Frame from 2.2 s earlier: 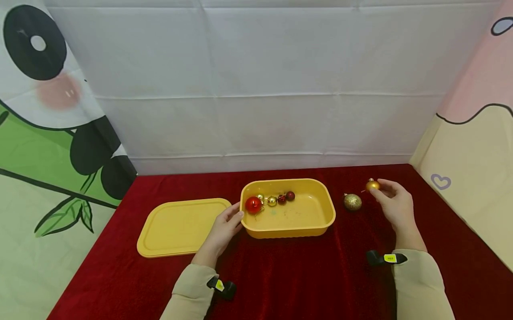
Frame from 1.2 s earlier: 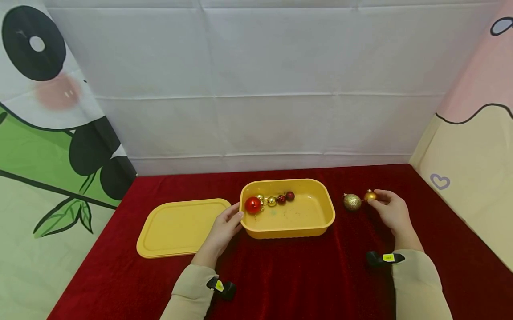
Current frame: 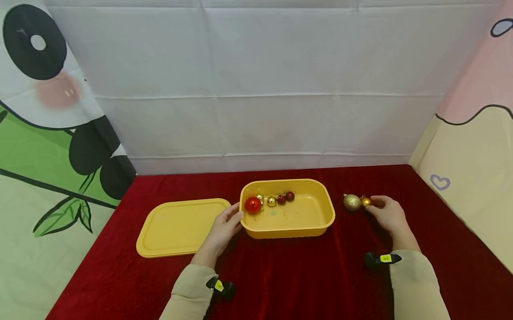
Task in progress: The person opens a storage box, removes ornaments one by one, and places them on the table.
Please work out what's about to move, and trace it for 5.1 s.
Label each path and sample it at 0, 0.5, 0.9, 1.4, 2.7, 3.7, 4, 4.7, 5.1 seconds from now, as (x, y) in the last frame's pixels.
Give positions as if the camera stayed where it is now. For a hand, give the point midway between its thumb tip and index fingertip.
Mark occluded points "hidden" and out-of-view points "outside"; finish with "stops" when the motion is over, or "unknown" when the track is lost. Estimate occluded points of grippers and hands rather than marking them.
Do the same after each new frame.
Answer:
right hand: (360, 202) (364, 192) (360, 187) (350, 186) (313, 191) (277, 200) (270, 201) (257, 201) (252, 201)

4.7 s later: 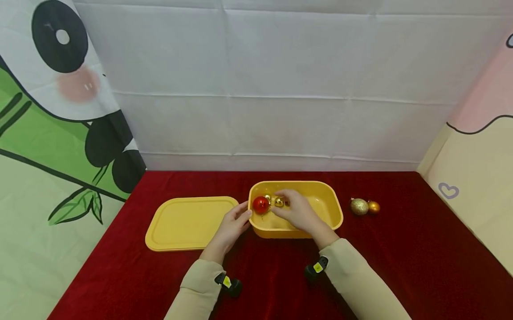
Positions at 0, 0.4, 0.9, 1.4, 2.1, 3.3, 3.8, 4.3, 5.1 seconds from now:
large shiny red ball ornament: (261, 205) (261, 205) (261, 205) (261, 204) (261, 207) (271, 203) (280, 202) (290, 203) (301, 203)
right hand: (265, 200) (260, 200) (255, 200) (253, 202) (252, 205) (263, 202) (272, 202) (281, 202) (293, 201)

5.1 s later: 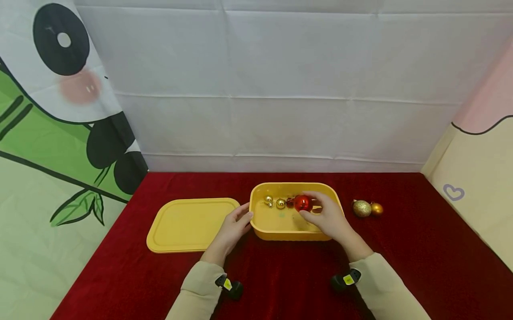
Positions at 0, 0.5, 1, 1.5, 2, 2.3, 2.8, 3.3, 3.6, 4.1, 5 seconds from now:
large shiny red ball ornament: (302, 204) (311, 203) (322, 201) (333, 196) (344, 193) (352, 190) (368, 187) (385, 187) (391, 188) (395, 193) (392, 203)
right hand: (294, 203) (302, 201) (313, 199) (325, 195) (335, 191) (345, 188) (360, 185) (378, 184) (383, 186) (387, 190) (383, 201)

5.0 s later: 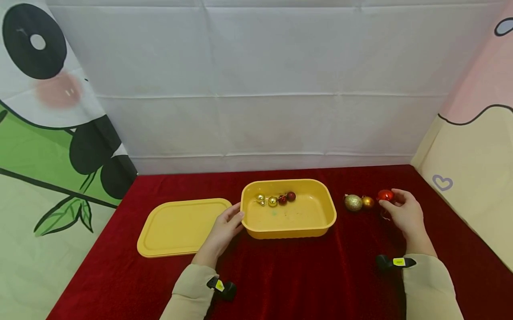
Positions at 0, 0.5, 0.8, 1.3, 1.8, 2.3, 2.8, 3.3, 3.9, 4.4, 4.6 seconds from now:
right hand: (377, 194) (376, 199) (376, 201) (375, 199) (375, 191) (368, 188) (357, 187) (348, 188) (331, 190) (320, 190) (314, 189)

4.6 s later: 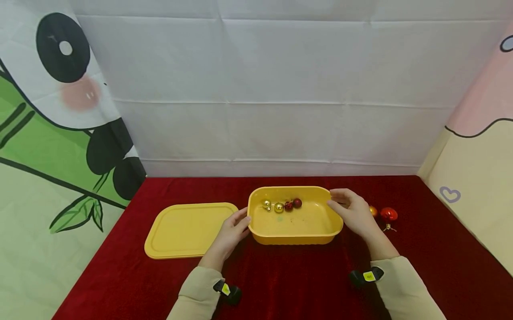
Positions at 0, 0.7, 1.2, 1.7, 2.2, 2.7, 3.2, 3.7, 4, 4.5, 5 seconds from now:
right hand: (321, 196) (304, 196) (295, 196) (292, 195) (290, 200) (288, 203) (288, 206) (289, 208) (288, 207) (294, 201) (299, 202)

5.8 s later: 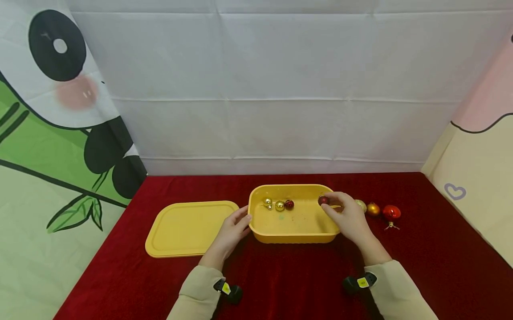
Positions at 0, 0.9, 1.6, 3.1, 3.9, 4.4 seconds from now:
small dark red glitter ornament: (324, 202) (345, 201) (365, 198) (402, 201) (408, 216) (405, 219)
right hand: (315, 200) (338, 199) (358, 196) (395, 199) (400, 212) (399, 219)

